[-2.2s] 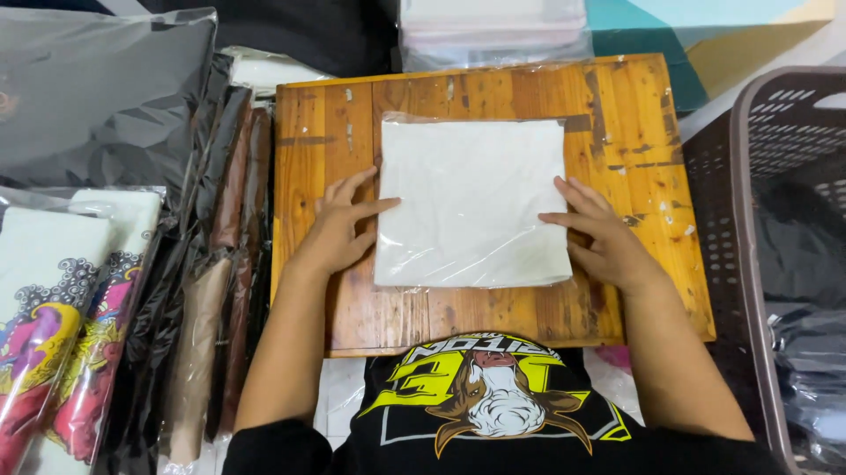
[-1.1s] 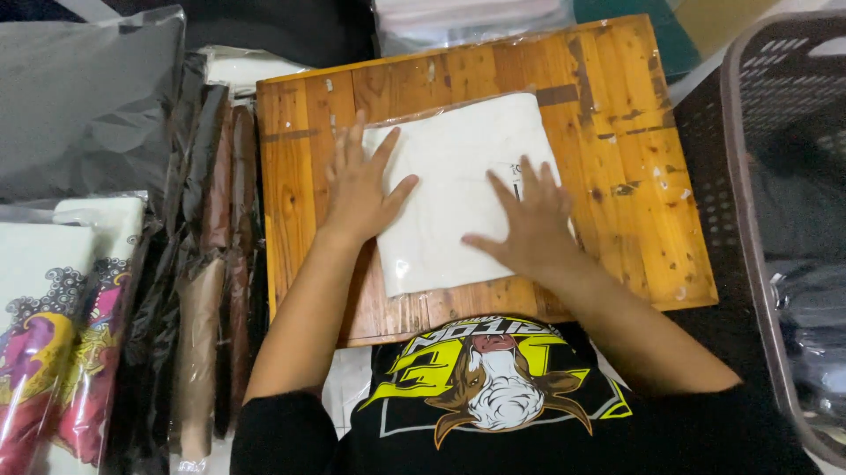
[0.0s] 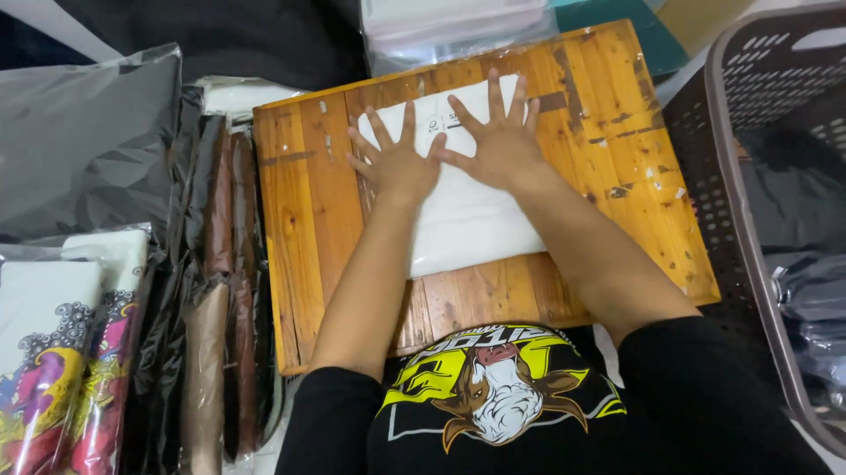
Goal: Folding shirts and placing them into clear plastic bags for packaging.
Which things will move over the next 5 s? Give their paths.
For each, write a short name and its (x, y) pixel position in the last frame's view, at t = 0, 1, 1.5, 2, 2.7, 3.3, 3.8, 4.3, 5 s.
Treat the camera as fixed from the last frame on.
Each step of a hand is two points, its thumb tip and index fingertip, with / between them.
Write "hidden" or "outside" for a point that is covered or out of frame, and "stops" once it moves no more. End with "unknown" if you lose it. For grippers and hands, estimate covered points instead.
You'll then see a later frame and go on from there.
white folded shirt in clear bag: (457, 178) (454, 178) (466, 172) (451, 206) (430, 215) (89, 155) (54, 175) (64, 174) (45, 174)
left hand: (440, 132)/(406, 103) (432, 129)/(401, 106) (399, 200)/(385, 173) (396, 261)/(386, 224) (388, 272)/(370, 230) (25, 360)/outside (30, 297)/(3, 250) (27, 298)/outside (96, 365)/outside
right hand: (434, 152)/(452, 95) (437, 153)/(456, 106) (525, 173)/(551, 168) (519, 206)/(536, 166) (494, 195)/(482, 148) unknown

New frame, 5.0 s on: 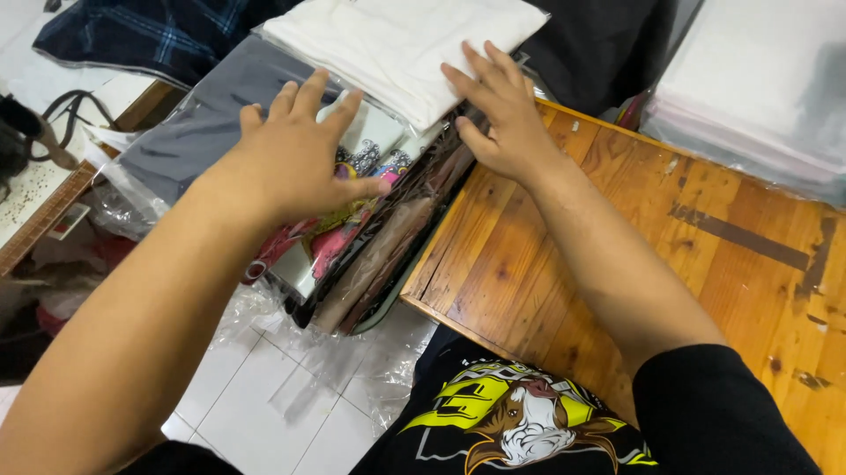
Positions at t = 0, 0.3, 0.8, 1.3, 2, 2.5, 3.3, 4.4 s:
left hand: (389, 184)/(355, 88) (509, 453)/(556, 359) (611, 350)/(609, 289) (722, 445)/(762, 423) outside outside outside (794, 444)/(822, 433)
right hand: (462, 118)/(445, 71) (561, 190)/(562, 143) (639, 382)/(642, 338) outside outside outside outside outside

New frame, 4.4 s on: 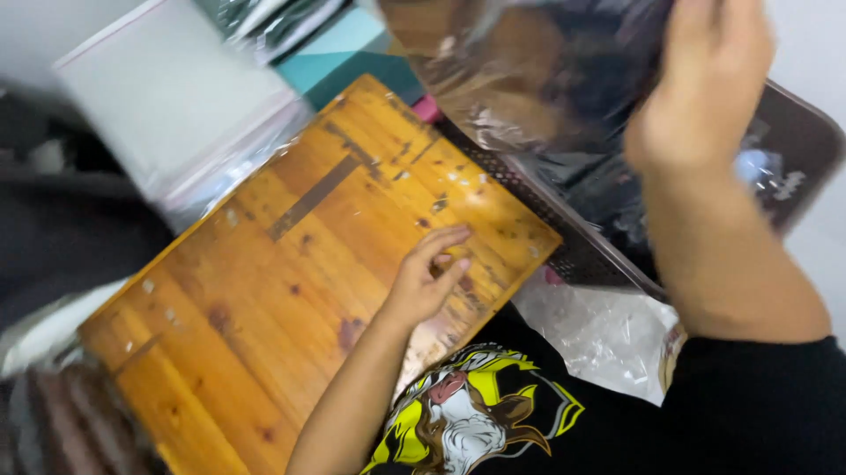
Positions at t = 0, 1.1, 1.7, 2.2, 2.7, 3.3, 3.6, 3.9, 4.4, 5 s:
navy folded polo shirt: (555, 66) (336, 261) (323, 274) (326, 214) (285, 288) (304, 287) (308, 284) (314, 287) (325, 283) (325, 287)
clear plastic bag: (542, 73) (336, 261) (323, 274) (326, 214) (285, 288) (304, 287) (308, 284) (315, 286) (332, 278) (337, 277)
left hand: (462, 263)/(463, 233) (288, 325)/(288, 297) (265, 324)/(237, 288) (230, 307)/(206, 295) (278, 312)/(217, 293) (329, 330)/(245, 273) (330, 330)/(238, 270) (300, 303)/(234, 269) (303, 301)/(243, 269) (240, 315)/(234, 323)
right hand: (639, 17)/(622, 46) (393, 197)/(393, 159) (333, 214)/(316, 172) (366, 202)/(389, 179) (373, 231)/(378, 207) (328, 225)/(343, 224) (358, 208)/(343, 230) (352, 238)/(338, 254) (407, 202)/(406, 204) (427, 222)/(417, 211)

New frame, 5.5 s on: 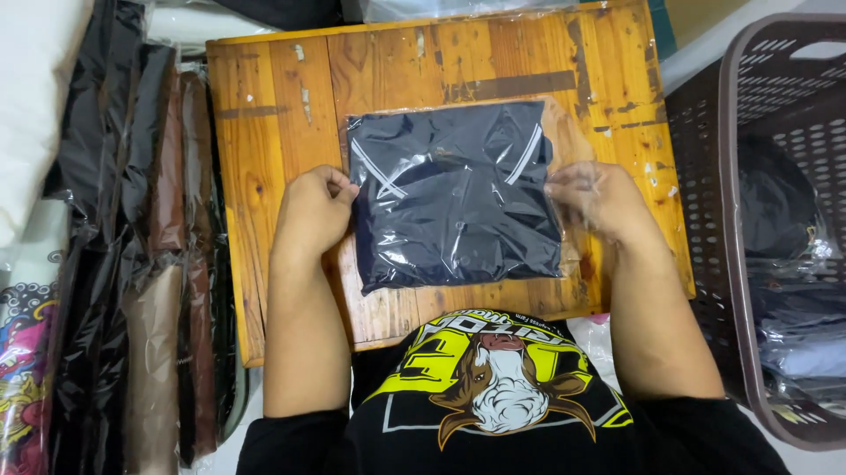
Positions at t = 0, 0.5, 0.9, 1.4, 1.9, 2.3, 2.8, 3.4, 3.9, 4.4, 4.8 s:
navy folded polo shirt: (453, 195) (452, 194) (453, 194) (456, 194) (456, 194) (459, 192) (498, 173) (524, 162) stops
clear plastic bag: (465, 194) (464, 192) (464, 192) (466, 192) (466, 193) (468, 190) (415, 170) (364, 144) (502, 158) (513, 197) (508, 202)
left hand: (355, 193)/(351, 193) (354, 196)/(354, 204) (354, 204)/(352, 205) (360, 208)/(360, 213) (356, 208)/(359, 213) (354, 203)/(357, 207) (265, 166)/(275, 161) (173, 231)/(213, 206) (413, 226)/(412, 234) (360, 193)/(373, 182) (420, 203)/(404, 165)
right hand: (544, 198)/(551, 180) (535, 204)/(551, 199) (532, 193)/(548, 188) (522, 189)/(549, 194) (523, 197)/(544, 196) (526, 171)/(536, 177) (578, 170)/(587, 165) (614, 157)/(631, 130) (570, 220)/(597, 202) (601, 204)/(622, 167) (589, 201)/(594, 176)

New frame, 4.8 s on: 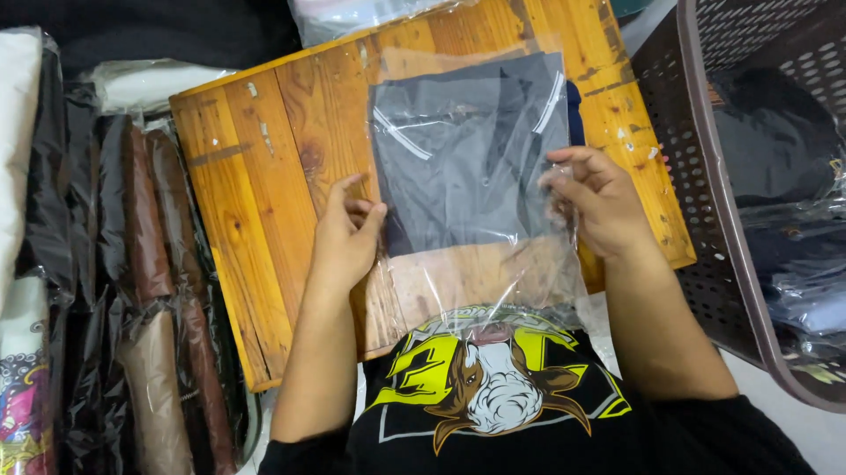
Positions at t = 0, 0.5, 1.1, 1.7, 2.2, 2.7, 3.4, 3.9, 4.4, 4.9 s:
clear plastic bag: (476, 195) (457, 192) (473, 238) (539, 267) (622, 332) (622, 336) hidden hidden hidden hidden
left hand: (384, 212)/(363, 178) (362, 210)/(349, 182) (330, 274)/(325, 269) (408, 229)/(398, 201) (446, 243)/(446, 201) (454, 240)/(446, 200) (402, 225)/(392, 200) (393, 154)/(363, 140) (370, 118)/(356, 106) (410, 166)/(374, 155)
right hand: (548, 183)/(550, 156) (553, 171)/(544, 150) (606, 209)/(606, 204) (599, 274)/(607, 240) (622, 341)/(627, 338) (672, 325)/(706, 343) (590, 195)/(600, 180) (559, 114)/(584, 92) (557, 85)/(580, 77) (530, 121)/(581, 107)

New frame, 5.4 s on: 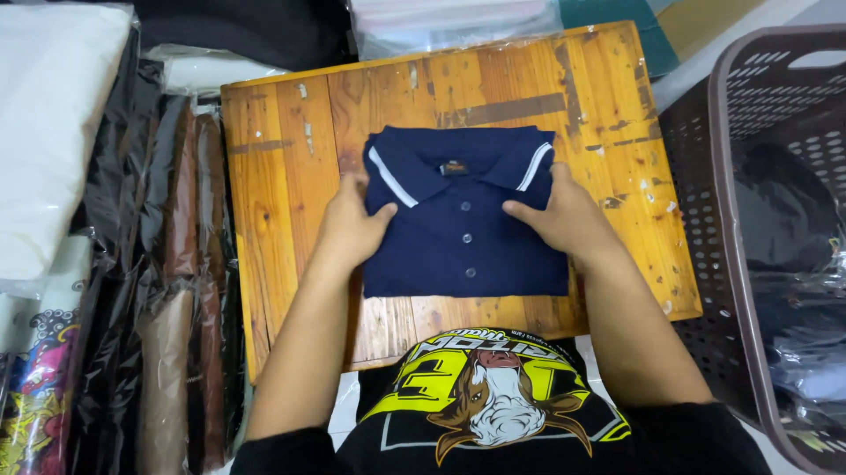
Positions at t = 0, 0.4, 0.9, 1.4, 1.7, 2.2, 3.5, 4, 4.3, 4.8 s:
clear plastic bag: hidden hidden hidden hidden (453, 5) (456, 14) outside outside (444, 22) (447, 155)
left hand: (396, 208)/(370, 183) (372, 131)/(347, 114) (345, 126)/(343, 120) (346, 123)/(344, 120) (345, 123)/(347, 122) (349, 124)/(350, 121) (347, 126)/(348, 123) (348, 125)/(350, 123) (348, 124)/(345, 120) (350, 116)/(349, 111)
right hand: (505, 206)/(545, 181) (499, 120)/(529, 100) (495, 57)/(508, 0) (464, 26)/outside (466, 15)/(479, 20) (486, 13)/(481, 22) (481, 14)/(486, 14) (488, 48)/(497, 56) (470, 94)/(485, 94) (430, 289)/(440, 286)

